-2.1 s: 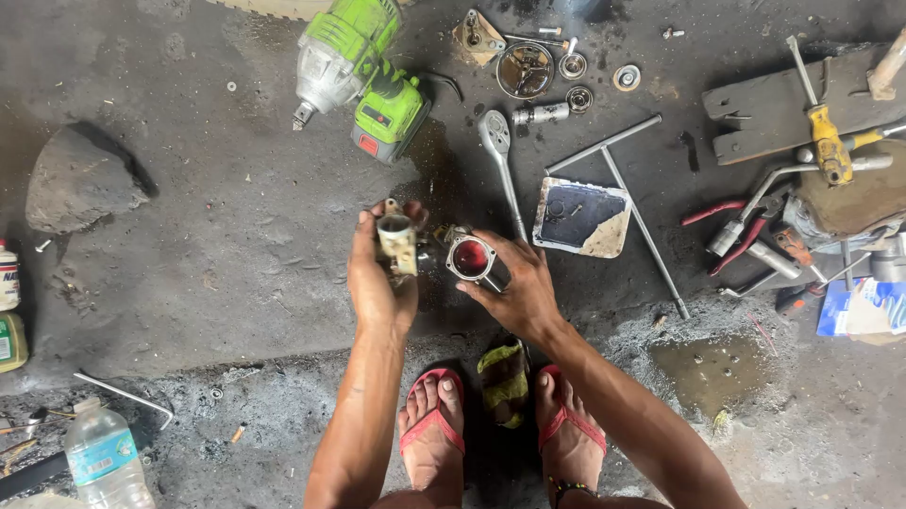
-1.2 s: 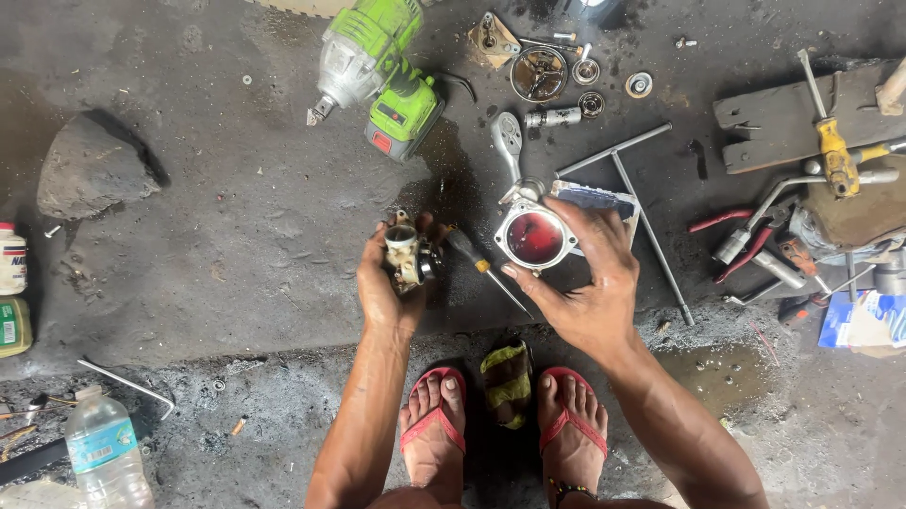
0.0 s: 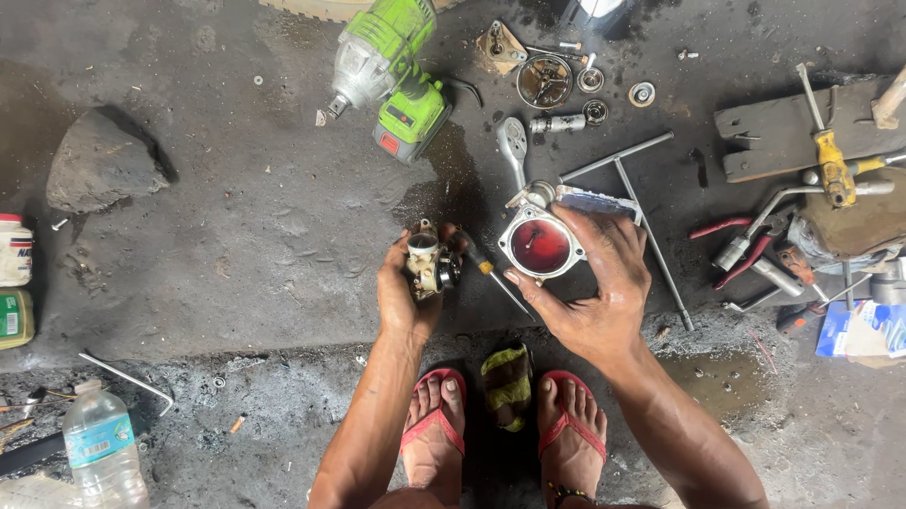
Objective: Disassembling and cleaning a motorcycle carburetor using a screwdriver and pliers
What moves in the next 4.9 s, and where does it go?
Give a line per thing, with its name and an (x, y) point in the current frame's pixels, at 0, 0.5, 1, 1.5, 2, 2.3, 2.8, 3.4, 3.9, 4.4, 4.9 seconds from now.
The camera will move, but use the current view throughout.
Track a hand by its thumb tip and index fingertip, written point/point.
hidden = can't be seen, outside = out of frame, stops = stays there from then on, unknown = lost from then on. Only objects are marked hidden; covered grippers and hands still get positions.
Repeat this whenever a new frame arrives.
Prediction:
metal carburetor body: (426, 264) (432, 289) (452, 412) (463, 407) (384, 390) (247, 384) (262, 382) (269, 378) (279, 369) (326, 365) (376, 315)
metal carburetor float bowl: (539, 243) (478, 245) (353, 267) (249, 286) (217, 295) (226, 307) (161, 335) (216, 278) (226, 264) (317, 212) (345, 197)
black carburetor float: (447, 274) (453, 298) (433, 333) (413, 368) (391, 405) (262, 390) (276, 388) (292, 382) (298, 371) hidden hidden
left hand: (407, 239)/(431, 222) (415, 266)/(438, 255) (436, 396)/(452, 389) (456, 378)/(475, 372) (370, 369)/(394, 339) (210, 387)/(243, 305) (228, 375)/(259, 312) (236, 373)/(251, 319) (249, 362)/(269, 309) (319, 353)/(323, 296) (372, 300)/(349, 229)
right hand: (513, 271)/(555, 213) (485, 288)/(482, 217) (400, 289)/(358, 239) (308, 304)/(266, 257) (283, 303)/(228, 268) (296, 316)/(238, 279) (243, 318)/(202, 321) (267, 287)/(221, 245) (269, 279)/(238, 226) (339, 218)/(322, 191) (378, 208)/(345, 185)

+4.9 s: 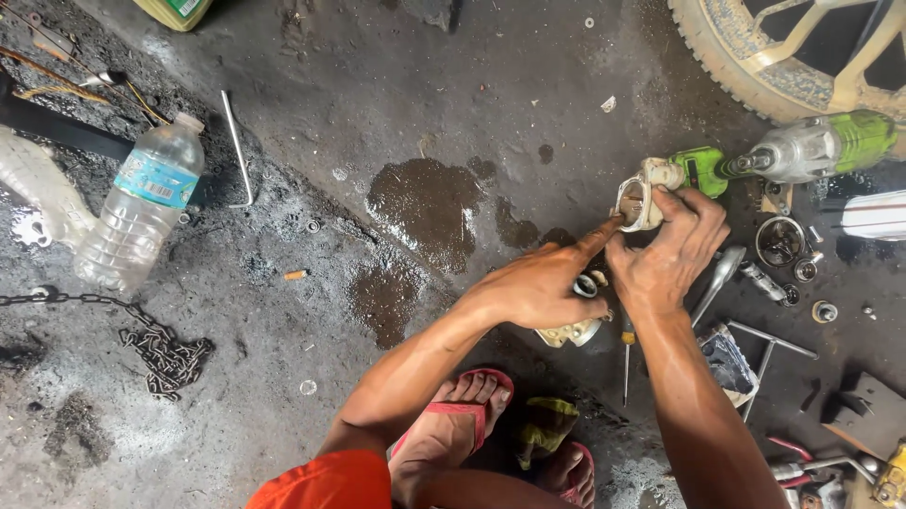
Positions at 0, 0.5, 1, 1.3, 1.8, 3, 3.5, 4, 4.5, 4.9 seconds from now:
metal carburetor body: (578, 314) (580, 312) (537, 287) (497, 248) (537, 275) (631, 353) (632, 367) (646, 380) (645, 398) (620, 393)
metal carburetor float bowl: (638, 201) (643, 196) (654, 212) (607, 252) (805, 322) stops
black carburetor float: hidden hidden hidden (516, 269) hidden (784, 418) (806, 436) (861, 464) (819, 464) (792, 463)
left hand: (602, 305)/(611, 225) (610, 302)/(618, 224) (560, 270)/(566, 204) (499, 223)/(536, 207) (532, 252)/(564, 241) (632, 325)/(649, 337) (634, 347)/(640, 354) (651, 354)/(665, 361) (660, 377)/(670, 383) (621, 413)/(638, 385)
right hand: (629, 224)/(658, 195) (635, 224)/(650, 194) (624, 215)/(685, 200) (599, 285)/(617, 234) (787, 353)/(824, 300) (723, 412)/(728, 390) (702, 416)/(712, 396) (702, 434)/(702, 419) (703, 450)/(690, 431) (748, 405)/(748, 396)

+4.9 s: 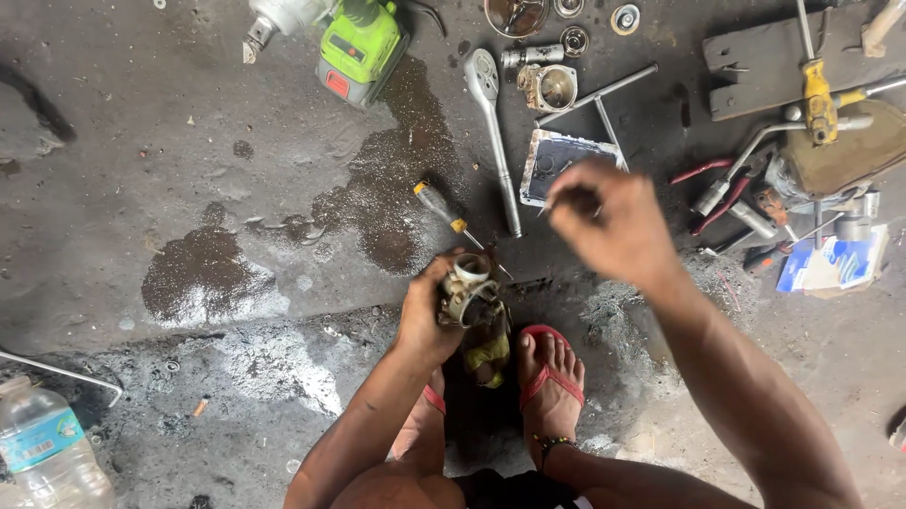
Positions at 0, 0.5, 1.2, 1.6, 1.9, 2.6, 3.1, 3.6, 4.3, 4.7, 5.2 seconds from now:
metal carburetor body: (469, 290) (463, 283) (442, 269) (444, 269) (441, 272) (436, 282) (425, 267) (375, 268) (325, 260) (358, 250) (391, 258)
black carburetor float: (480, 308) (467, 301) (454, 289) (454, 286) (454, 293) (574, 196) (575, 190) (562, 185) stops
thin metal float pin: (545, 208) (565, 164) hidden hidden hidden hidden hidden hidden hidden hidden hidden
yellow and black striped rag: (487, 355) (487, 355) (487, 355) (487, 355) (487, 355) (487, 355) (487, 355) (481, 350) (532, 356) (568, 302) (543, 263)
left hand: (484, 305)/(478, 269) (439, 256)/(467, 259) (413, 248)/(452, 242) (411, 249)/(436, 253) (408, 247)/(454, 244) (419, 256)/(473, 242) (401, 240)/(439, 234) (378, 249)/(375, 220) (305, 233)/(314, 212) (333, 219)/(345, 201) (375, 230)/(384, 208)
right hand: (553, 213)/(548, 204) (586, 170)/(578, 154) (443, 312)/(458, 265) (453, 304)/(464, 270) (466, 316)/(474, 274) (571, 210)/(581, 185) (560, 211)/(567, 196) (492, 350)/(482, 333) (509, 339)/(498, 311) (545, 319)/(545, 291) (522, 273)/(538, 274)

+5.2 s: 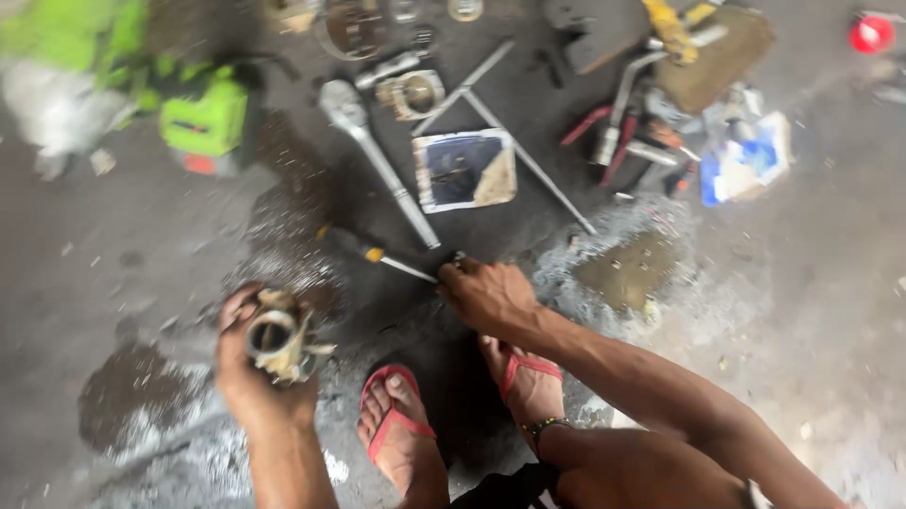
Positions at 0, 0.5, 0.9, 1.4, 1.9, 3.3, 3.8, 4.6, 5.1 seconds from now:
metal carburetor body: (282, 339) (273, 350) (287, 332) (311, 288) (251, 321) (212, 338) (185, 349) (216, 332) (205, 334)
yellow and black striped rag: (456, 271) (754, 197) (708, 170) (515, 403) outside outside outside outside outside
screwdriver with black and orange handle: (684, 178) (684, 178) (681, 156) (580, 240) (409, 382) (338, 384) (348, 366) (347, 360) (368, 372)
left hand: (250, 321)/(257, 292) (243, 324)/(244, 305) (251, 310)/(253, 300) (280, 276)/(327, 241) (207, 299)/(257, 269) (162, 337)/(174, 322) (144, 354)/(168, 336) (174, 332)/(208, 307) (162, 332)/(211, 283)
right hand: (439, 290)/(456, 284) (612, 218)/(594, 220) (667, 185)/(673, 178) (550, 356)/(536, 315) (418, 421)/(382, 377) (336, 419)/(304, 390) (353, 402)/(323, 354) (368, 388)/(330, 372) (389, 425)/(361, 378)

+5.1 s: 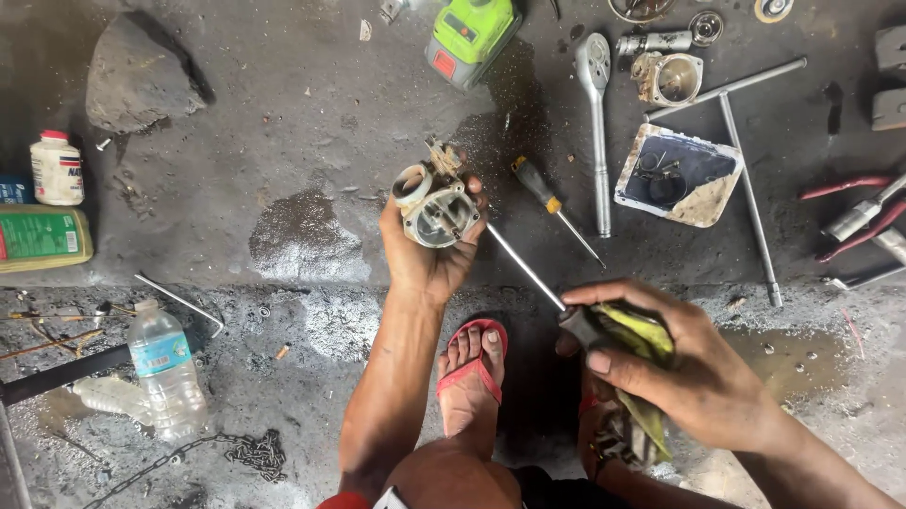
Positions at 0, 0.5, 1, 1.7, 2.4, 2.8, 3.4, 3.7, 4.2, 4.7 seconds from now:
metal carburetor body: (435, 199) (385, 203) (377, 221) (377, 240) (374, 249) (373, 244) (368, 228) (366, 222) (404, 216) (398, 210)
yellow and black striped rag: (634, 368) (604, 399) (597, 391) (602, 402) (603, 403) (596, 395) (572, 361) (549, 344) (609, 331) (569, 294)
screwdriver with black and orange handle: (562, 307) (533, 331) (523, 329) (525, 334) (528, 337) (527, 329) (519, 305) (509, 293) (541, 291) (530, 269)
left hand: (408, 180)/(461, 158) (346, 193)/(366, 128) (336, 198)/(336, 152) (343, 206)/(351, 190) (333, 215)/(344, 201) (335, 206)/(350, 188) (338, 167)/(363, 149) (329, 190)/(359, 171) (370, 196)/(387, 169) (369, 184)/(384, 155)
right hand: (591, 363)/(566, 308) (558, 389)/(528, 310) (543, 379)/(510, 315) (539, 352)/(512, 318) (541, 361)/(515, 321) (534, 361)/(512, 318) (529, 351)/(513, 296) (538, 367)/(505, 290) (564, 320)/(545, 312) (574, 310)/(518, 262)

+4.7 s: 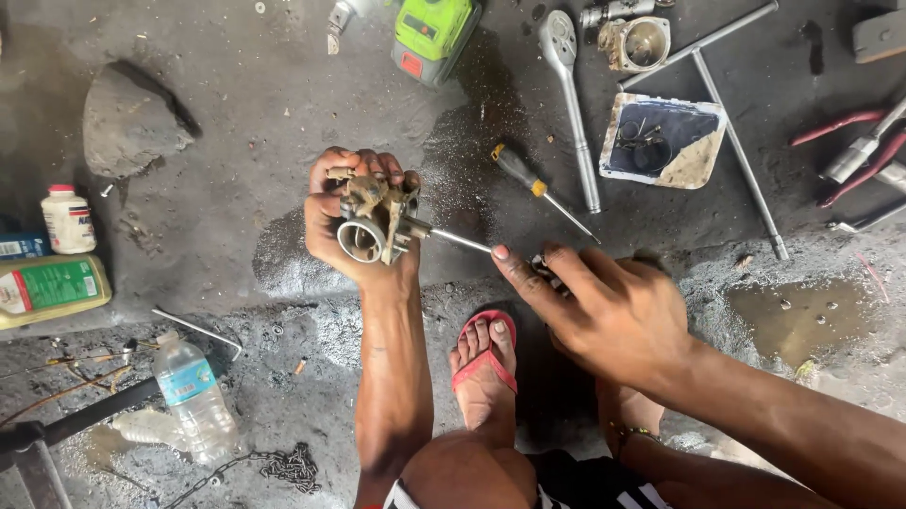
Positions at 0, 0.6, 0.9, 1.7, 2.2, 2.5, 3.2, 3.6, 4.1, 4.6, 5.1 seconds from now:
metal carburetor body: (375, 216) (397, 239) (518, 278) (419, 254) (406, 252) (418, 254) (452, 260) (458, 263) stops
yellow and black striped rag: (555, 277) (570, 287) (623, 345) (567, 349) stops
screwdriver with black and orange handle: (512, 257) (539, 266) (596, 318) (574, 286) (559, 284) (566, 286) (558, 276) (558, 277) (556, 278) (551, 280) (549, 284)
left hand: (343, 195)/(353, 165) (363, 218)/(370, 191) (501, 260)/(520, 239) (383, 244)/(386, 212) (369, 239)/(370, 208) (383, 239)/(388, 211) (427, 250)/(426, 217) (430, 250)/(431, 219) (432, 254)/(435, 219) (434, 251)/(438, 221) (428, 248)/(433, 225)
right hand: (563, 292)/(498, 252) (563, 307)/(562, 263) (624, 312)/(593, 333) (574, 311)/(578, 276) (559, 324)/(560, 267) (569, 311)/(587, 279) (546, 285)/(563, 273) (552, 282)/(559, 278) (553, 283)/(538, 277) (544, 295)/(526, 272) (546, 298)/(520, 274)

